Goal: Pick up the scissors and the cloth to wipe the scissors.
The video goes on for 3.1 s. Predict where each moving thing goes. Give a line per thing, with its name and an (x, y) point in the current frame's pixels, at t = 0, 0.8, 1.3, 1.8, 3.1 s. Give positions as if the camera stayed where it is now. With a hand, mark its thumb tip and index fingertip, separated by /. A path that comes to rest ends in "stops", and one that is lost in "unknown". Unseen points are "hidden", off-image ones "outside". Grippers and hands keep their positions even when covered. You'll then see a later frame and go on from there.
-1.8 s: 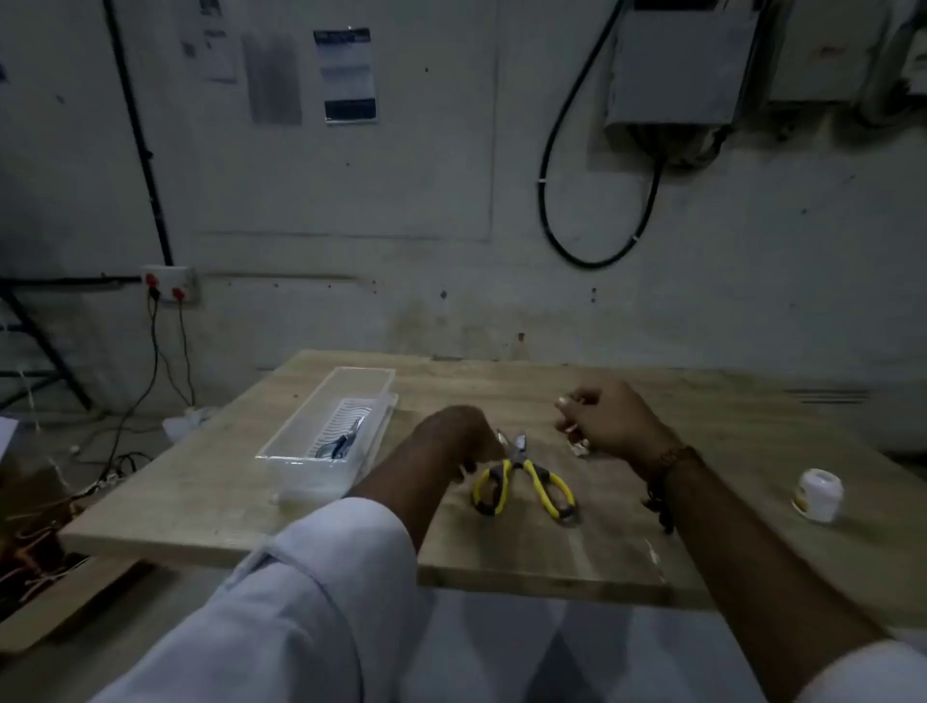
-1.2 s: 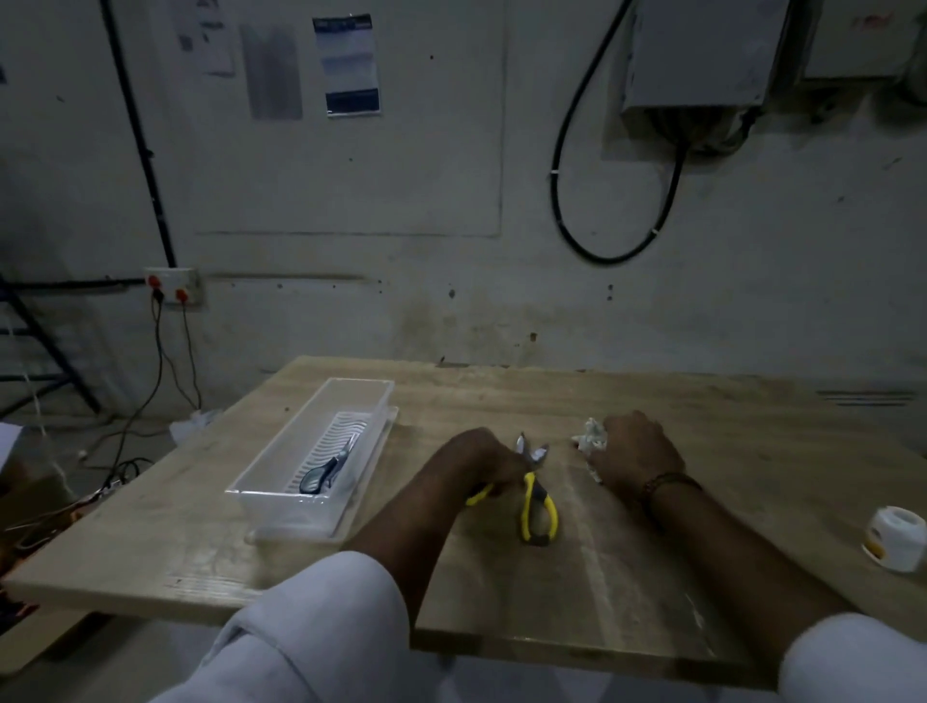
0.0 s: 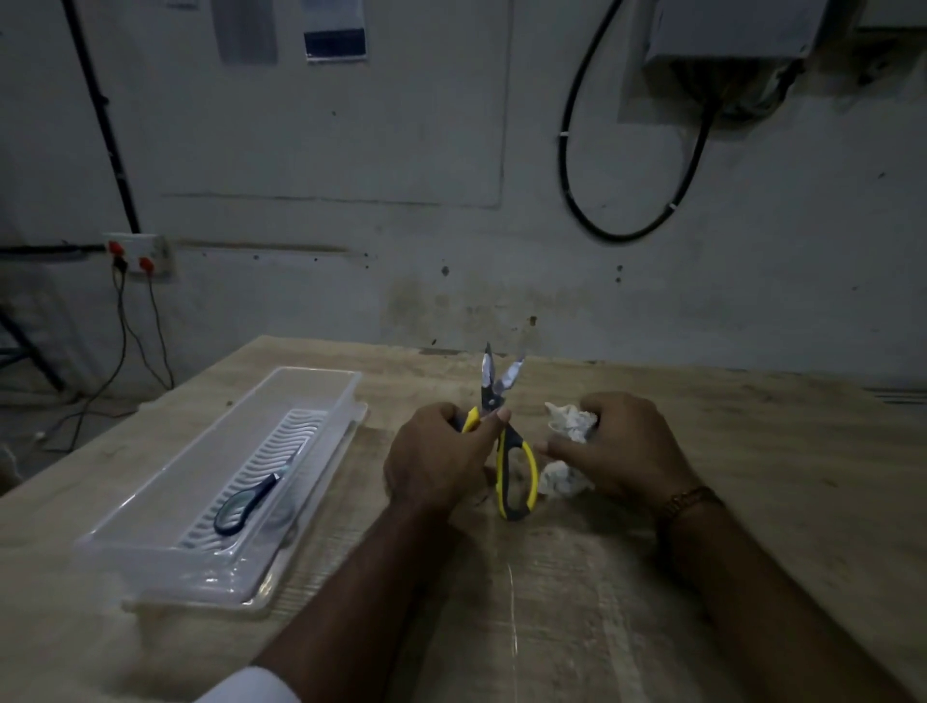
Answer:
yellow-handled scissors: (495, 416) (504, 410) (492, 405) (474, 391) (503, 423)
crumpled white cloth: (566, 439) (546, 435) (535, 437) (555, 414) (561, 417)
left hand: (505, 402)/(474, 445) (538, 408)/(517, 438) (513, 413)/(507, 422) (500, 410)/(490, 420) (525, 429)/(507, 457)
right hand: (535, 440)/(574, 445) (525, 411)/(534, 422) (539, 397)/(525, 411) (594, 394)/(570, 403) (552, 387)/(555, 404)

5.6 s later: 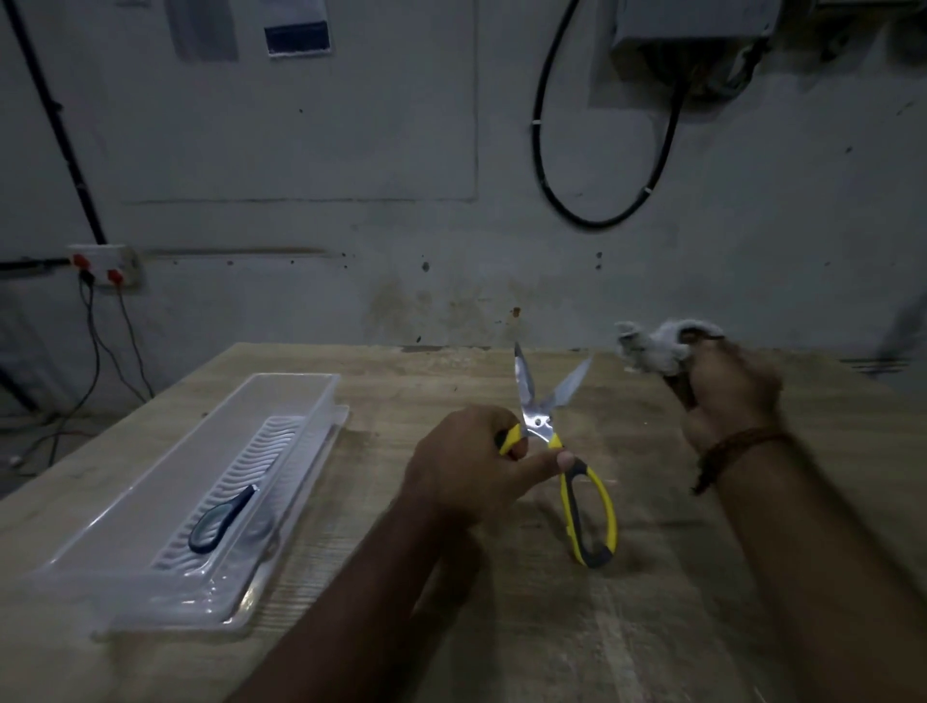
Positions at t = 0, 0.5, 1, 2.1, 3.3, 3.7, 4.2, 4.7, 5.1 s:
yellow-handled scissors: (542, 438) (517, 423) (534, 420) (544, 423) (493, 412) (498, 415) (505, 413) (529, 414) (544, 444)
crumpled white cloth: (663, 346) (544, 383) (550, 381) (565, 374) hidden (566, 381) (532, 379) (547, 367) (701, 316)
left hand: (569, 451)/(505, 466) (548, 431)/(496, 457) (566, 431)/(511, 453) (579, 431)/(518, 455) (522, 413)/(469, 451) (529, 418)/(470, 452) (535, 420)/(480, 451) (563, 421)/(499, 450) (590, 455)/(514, 483)
right hand: (670, 349)/(670, 334) (541, 398)/(564, 367) (538, 385)/(554, 377) (572, 375)/(566, 356) (535, 403)/(531, 419) (550, 396)/(565, 374) (507, 387)/(509, 377) (532, 362)/(532, 356) (684, 322)/(675, 318)

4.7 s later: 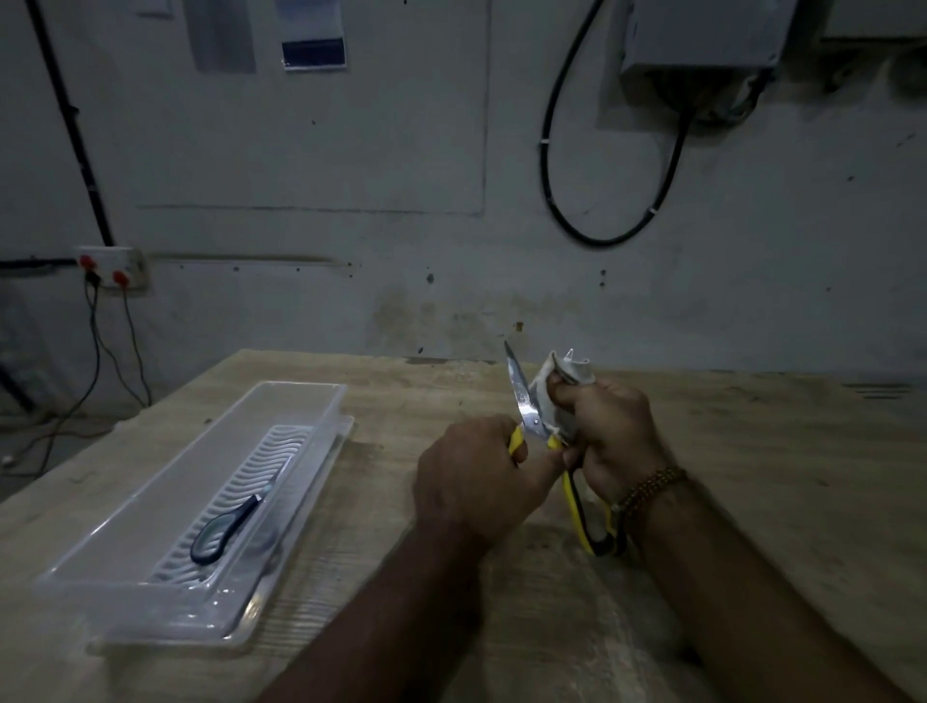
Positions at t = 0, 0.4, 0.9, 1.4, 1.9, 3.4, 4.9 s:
yellow-handled scissors: (540, 433) (555, 465) (528, 446) (520, 432) (517, 439) (514, 450) (491, 411)
crumpled white cloth: (558, 386) (714, 340) (634, 360) (512, 360) (498, 385) (534, 260) (594, 347)
left hand: (574, 442)/(509, 470) (602, 478)/(523, 503) (569, 454)/(494, 480) (565, 443)/(498, 460) (564, 448)/(498, 454) (559, 466)/(484, 483) (531, 410)/(489, 454)
right hand: (542, 381)/(542, 375) (695, 345)/(687, 342) (608, 360)/(624, 349) (493, 387)/(507, 337) (475, 403)/(482, 382) (517, 265)/(529, 258) (585, 356)/(580, 351)

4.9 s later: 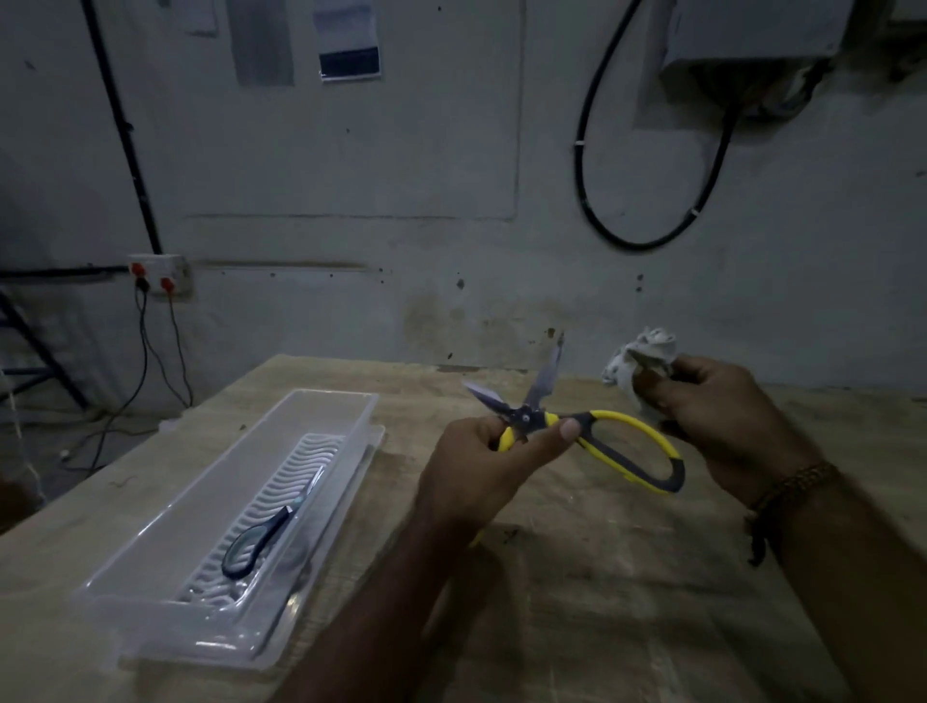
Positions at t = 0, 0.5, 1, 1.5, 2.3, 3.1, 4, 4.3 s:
yellow-handled scissors: (530, 426) (539, 426) (503, 392) (487, 391) (517, 436) (539, 434) (536, 446) (534, 435)
crumpled white cloth: (642, 358) (621, 353) (622, 384) (560, 413) (559, 429) (596, 408) (639, 356) (616, 367)
left hand: (575, 426)/(527, 472) (584, 428)/(536, 471) (435, 355)/(523, 435) (427, 351)/(515, 426) (530, 406)/(582, 481) (564, 414)/(584, 475) (558, 429)/(569, 516) (556, 418)/(576, 516)
right hand: (632, 367)/(626, 361) (620, 369)/(603, 353) (611, 384)/(601, 378) (558, 411)/(527, 414) (531, 409)/(529, 409) (574, 389)/(577, 389) (609, 381)/(622, 349) (589, 383)/(603, 353)

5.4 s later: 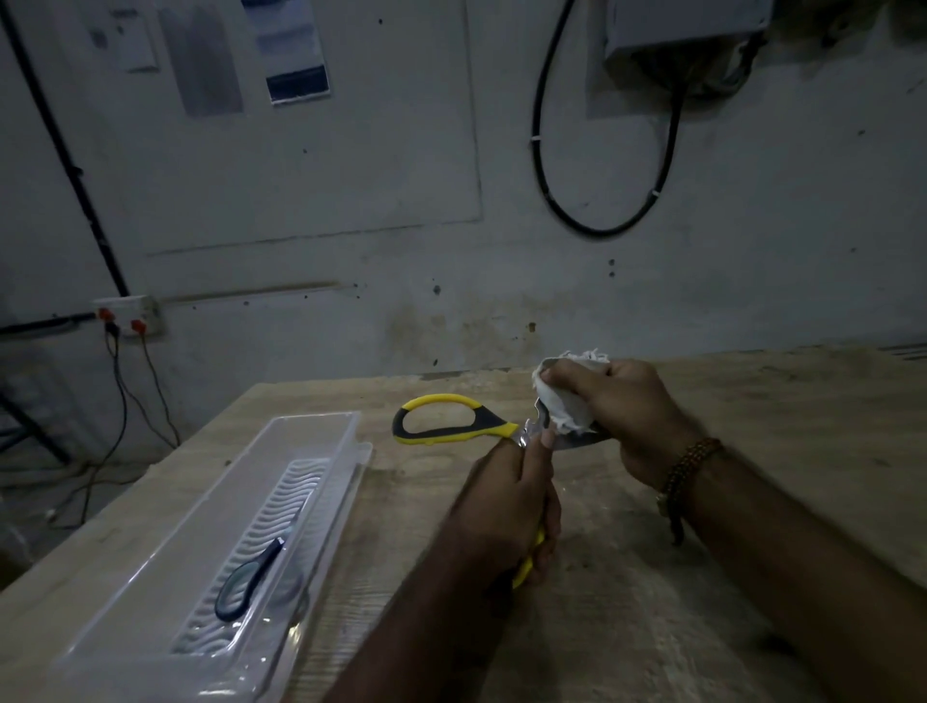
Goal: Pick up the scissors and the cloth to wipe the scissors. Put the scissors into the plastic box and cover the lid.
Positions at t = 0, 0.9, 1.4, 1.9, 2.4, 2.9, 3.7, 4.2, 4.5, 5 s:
yellow-handled scissors: (526, 433) (503, 415) (501, 418) (513, 418) (461, 424) (472, 415) (510, 419) (461, 420) (450, 418) (468, 407)
crumpled white cloth: (569, 386) (581, 343) (559, 361) (660, 323) (547, 392) (536, 377) (566, 342) (620, 443) (616, 523) (616, 523)
left hand: (553, 422)/(571, 483) (518, 412)/(521, 440) (497, 433)/(500, 450) (527, 423)/(535, 454) (459, 400)/(501, 438) (481, 396)/(525, 463) (517, 405)/(545, 476) (450, 395)/(500, 419) (433, 395)/(506, 422) (459, 376)/(522, 412)
right hand: (545, 371)/(548, 377) (555, 333)/(565, 328) (523, 353)/(551, 347) (625, 320)/(642, 312) (514, 404)/(533, 379) (508, 392)/(528, 371) (544, 360)/(556, 334) (603, 471)/(643, 381) (659, 516)/(587, 437) (521, 452)/(512, 476)

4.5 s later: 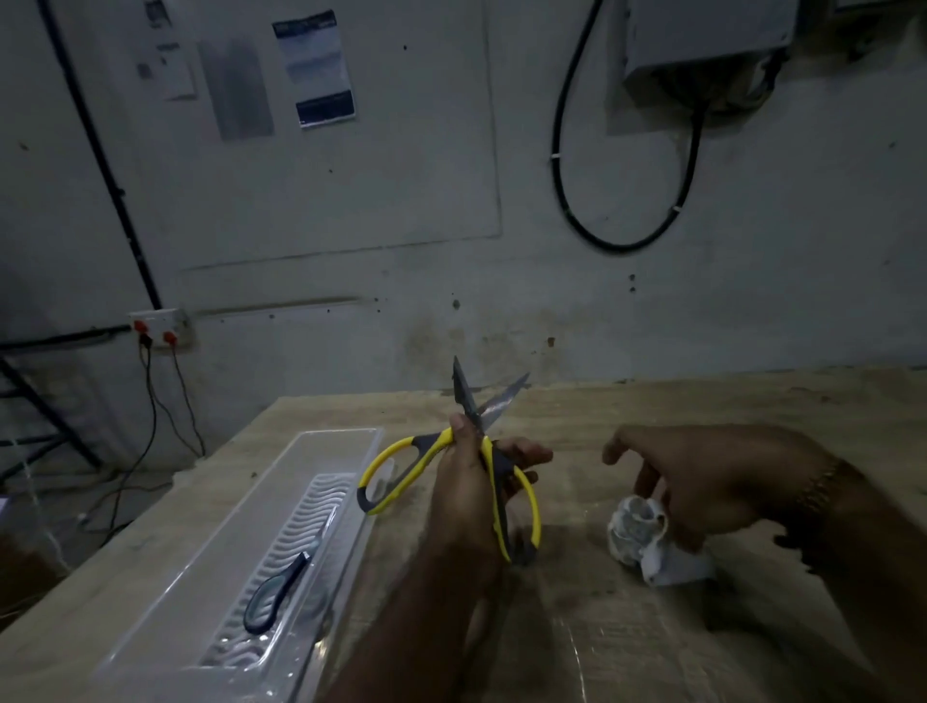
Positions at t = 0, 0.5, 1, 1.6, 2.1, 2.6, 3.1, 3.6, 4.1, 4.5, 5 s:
yellow-handled scissors: (474, 436) (491, 426) (506, 401) (466, 409) (271, 506) (253, 544) (263, 589) (239, 552) (243, 555) (271, 568) (306, 585)
clear plastic box: (261, 565) (261, 565) (261, 565) (261, 565) (261, 565) (261, 565) (270, 570) (249, 537) (242, 545) (266, 577) (298, 620)
clear plastic lid: (295, 606) (295, 606) (295, 606) (295, 606) (295, 606) (295, 606) (295, 606) (313, 594) (357, 541) (226, 486) (314, 541)
left hand: (457, 413)/(529, 441) (483, 396)/(545, 432) (438, 406)/(444, 405) (420, 436)/(440, 430) (245, 503)/(259, 497) (234, 523)/(232, 506) (245, 488)/(222, 483) (179, 537)/(171, 510) (186, 544)/(180, 521) (255, 542)/(251, 551) (294, 495)/(279, 523)
right hand: (686, 541)/(611, 458) (544, 471)/(535, 496) (565, 449)/(551, 473) (504, 444)/(489, 467) (294, 508)/(286, 529) (273, 539)/(300, 531) (314, 534)/(336, 522) (320, 580)/(348, 556) (417, 505)/(438, 497) (236, 488)/(259, 455) (316, 520)/(376, 515)

